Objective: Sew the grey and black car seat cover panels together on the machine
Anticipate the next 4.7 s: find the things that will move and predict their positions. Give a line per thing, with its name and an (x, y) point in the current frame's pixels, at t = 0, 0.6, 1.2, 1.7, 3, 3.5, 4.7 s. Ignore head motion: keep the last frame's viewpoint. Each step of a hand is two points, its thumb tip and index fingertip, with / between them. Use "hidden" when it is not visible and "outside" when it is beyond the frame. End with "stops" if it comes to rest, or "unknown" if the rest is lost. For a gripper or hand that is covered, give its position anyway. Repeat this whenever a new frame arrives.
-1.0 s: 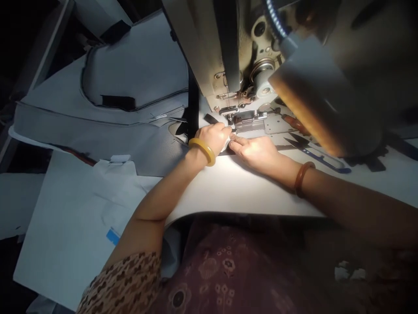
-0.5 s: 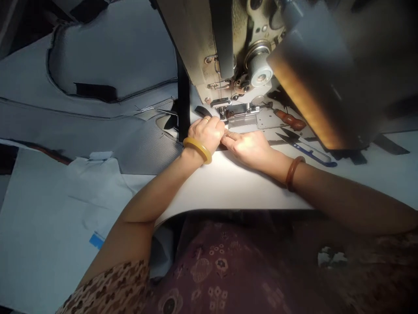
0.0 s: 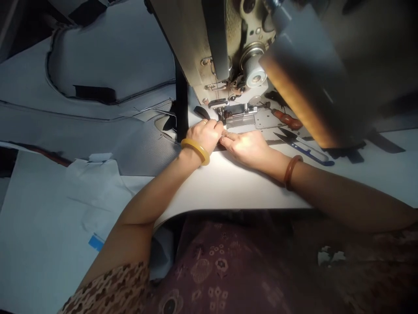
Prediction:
grey and black car seat cover: (111, 109) (112, 109) (103, 104) (107, 103) (102, 97) (100, 97) (89, 99)
left hand: (218, 129)/(217, 127) (218, 129)/(218, 129) (216, 127)/(217, 130) (218, 139)/(218, 138) (210, 131)/(217, 134) (209, 125)/(217, 126) (151, 106)/(144, 93)
right hand: (229, 141)/(223, 141) (228, 141)/(226, 143) (224, 143)/(224, 141) (228, 145)/(227, 142) (230, 139)/(228, 129) (231, 140)/(228, 131) (343, 111)/(345, 107)

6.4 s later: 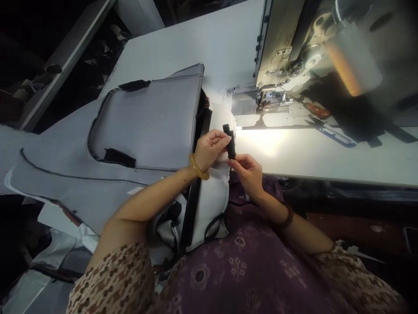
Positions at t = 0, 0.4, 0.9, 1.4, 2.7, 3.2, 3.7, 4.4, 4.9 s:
grey and black car seat cover: (134, 173) (134, 173) (134, 173) (134, 173) (154, 144) (164, 134) (166, 135) (165, 137) (170, 132)
black elastic strap loop: (230, 142) (228, 144) (229, 144) (229, 146) (240, 120) hidden hidden (230, 112) (237, 107)
left hand: (232, 137)/(224, 139) (233, 137)/(220, 137) (230, 136)/(230, 136) (230, 138)/(229, 137) (233, 125)/(233, 135) (237, 113)/(237, 122) unknown
right hand: (229, 160)/(233, 162) (228, 161)/(233, 164) (228, 161)/(233, 167) (226, 163)/(234, 168) (236, 158)/(232, 159) (244, 150)/(238, 153) (243, 150)/(238, 154) (245, 150)/(239, 151) (258, 143)/(250, 145)

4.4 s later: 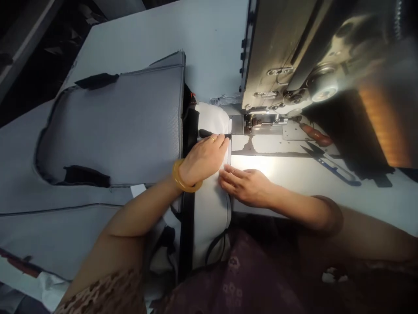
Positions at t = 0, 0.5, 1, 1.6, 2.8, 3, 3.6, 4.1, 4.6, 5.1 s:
grey and black car seat cover: (118, 179) (121, 175) (131, 165) (132, 167) (123, 168) (112, 167) (85, 190) (67, 203) (74, 218) (81, 219)
black elastic strap loop: (209, 133) (225, 126) (226, 124) (228, 122) (233, 120) (237, 120) (146, 77) stops
left hand: (220, 148)/(224, 146) (233, 141)/(234, 145) (241, 137)/(241, 140) (240, 139)/(241, 140) (241, 140)/(241, 142) (241, 140)/(243, 139) (209, 149)/(218, 147) (148, 132)/(157, 123) (151, 159)/(154, 159) (186, 211)/(176, 192)
right hand: (229, 182)/(222, 181) (245, 178)/(235, 175) (251, 172)/(242, 171) (251, 172)/(241, 170) (252, 169)/(241, 167) (252, 170)/(240, 167) (242, 169)/(235, 162) (183, 181)/(178, 171) (211, 143)/(219, 154) (196, 169)/(192, 163)

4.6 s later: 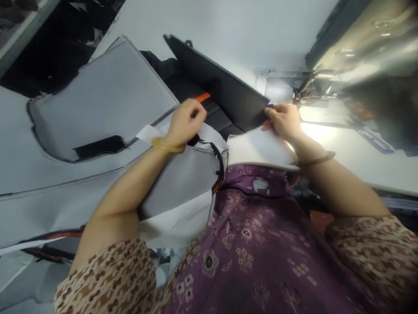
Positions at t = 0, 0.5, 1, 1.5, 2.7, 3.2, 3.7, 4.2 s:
grey and black car seat cover: (134, 144) (137, 149) (147, 138) (150, 141) (152, 143) (144, 144) (167, 98) (186, 89)
left hand: (206, 110)/(203, 113) (228, 166)/(216, 150) (238, 150)/(241, 146) (240, 151)/(241, 148) (222, 134)/(224, 140) (211, 102)/(209, 109) (269, 109)/(276, 107) (270, 108)/(269, 112)
right hand: (260, 108)/(264, 120) (238, 132)/(231, 129) (261, 120)/(256, 120) (249, 139)/(252, 144) (252, 127)/(241, 121) (251, 125)/(248, 108) (252, 127)/(246, 125) (247, 131)/(244, 121)

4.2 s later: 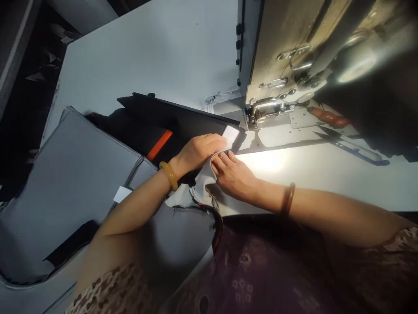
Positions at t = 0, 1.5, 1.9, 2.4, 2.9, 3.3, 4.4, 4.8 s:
grey and black car seat cover: (121, 174) (148, 169) (155, 189) (153, 185) (156, 179) (152, 179) (154, 176) (159, 183)
left hand: (224, 148)/(227, 148) (241, 132)/(243, 129) (248, 138)/(255, 132) (245, 139)/(251, 131) (247, 137)/(252, 135) (243, 138)/(246, 133) (244, 135)/(245, 130) (247, 136)/(251, 131)
right hand: (213, 172)/(208, 159) (233, 153)/(230, 152) (240, 163)/(239, 162) (236, 159)/(232, 161) (232, 164)/(225, 158) (227, 163)/(218, 156) (227, 162)/(218, 156) (242, 166)/(236, 164)

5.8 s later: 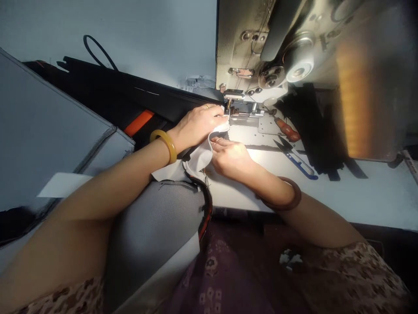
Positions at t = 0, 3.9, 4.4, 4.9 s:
grey and black car seat cover: (111, 150) (103, 145) (108, 144) (114, 144)
left hand: (222, 123)/(224, 124) (207, 131)/(215, 135) (215, 128)/(222, 130) (219, 126)/(222, 130)
right hand: (208, 153)/(205, 151) (209, 148)/(207, 150) (216, 143)/(213, 145) (219, 141)/(216, 144)

